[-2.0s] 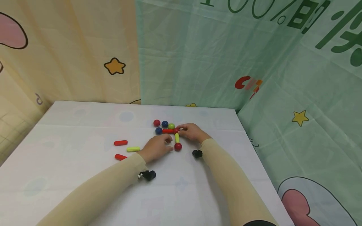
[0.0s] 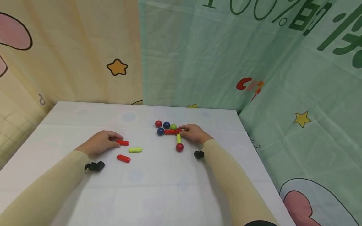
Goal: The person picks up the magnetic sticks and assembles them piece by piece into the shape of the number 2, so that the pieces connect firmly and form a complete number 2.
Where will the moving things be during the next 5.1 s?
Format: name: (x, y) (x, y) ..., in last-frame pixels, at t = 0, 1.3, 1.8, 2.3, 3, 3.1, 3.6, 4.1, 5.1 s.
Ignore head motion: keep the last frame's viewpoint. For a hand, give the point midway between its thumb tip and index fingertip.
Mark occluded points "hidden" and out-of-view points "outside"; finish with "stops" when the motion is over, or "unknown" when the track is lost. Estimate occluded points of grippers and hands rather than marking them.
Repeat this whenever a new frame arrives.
red magnetic stick: (123, 143) (123, 142) (123, 142) (125, 139) (141, 139) (144, 139) (156, 142) (162, 144) (168, 147)
left hand: (119, 143) (119, 144) (119, 144) (122, 142) (138, 141) (141, 141) (154, 144) (159, 147) (166, 149)

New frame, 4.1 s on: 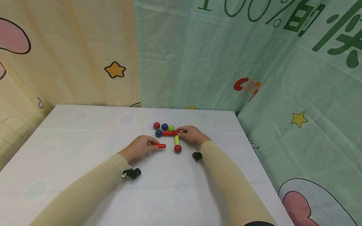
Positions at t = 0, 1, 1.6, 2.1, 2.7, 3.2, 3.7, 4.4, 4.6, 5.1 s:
red magnetic stick: (159, 146) (166, 148) stops
left hand: (157, 148) (164, 150) stops
right hand: (175, 134) (175, 134) (175, 134) (175, 134) (175, 134) (175, 134) (175, 134) (180, 133) (179, 139) (176, 149)

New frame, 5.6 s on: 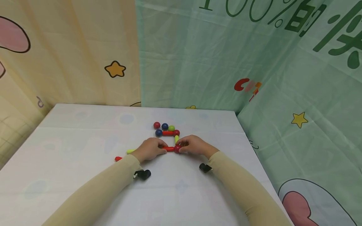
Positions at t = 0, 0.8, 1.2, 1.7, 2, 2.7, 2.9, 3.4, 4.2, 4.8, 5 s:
red magnetic ball: (157, 126) (157, 126) (157, 126) (157, 126) (157, 125) (157, 125) (157, 125) (154, 126) (150, 134) (155, 144) (157, 145)
left hand: (166, 151) (156, 131) (153, 125) (155, 124) (155, 125) (155, 125) (155, 126) (153, 126) (149, 135) (155, 144) (156, 146)

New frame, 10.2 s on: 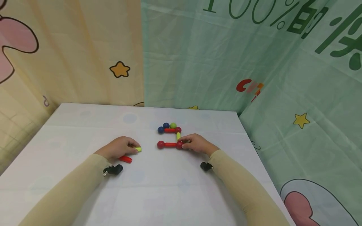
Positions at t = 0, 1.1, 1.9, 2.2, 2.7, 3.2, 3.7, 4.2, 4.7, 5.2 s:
yellow-green magnetic stick: (136, 149) (138, 149) (147, 149) (150, 150) (156, 150) (158, 151) stops
left hand: (137, 152) (137, 151) (147, 148) (151, 150) (155, 150) (157, 151) (158, 151) (158, 151) (157, 149) (157, 147)

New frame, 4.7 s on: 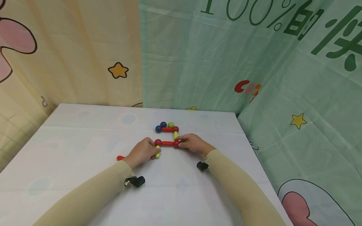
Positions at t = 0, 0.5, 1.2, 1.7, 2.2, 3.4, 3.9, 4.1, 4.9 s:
left hand: (155, 150) (156, 147) (154, 146) (154, 145) (151, 135) (159, 124) stops

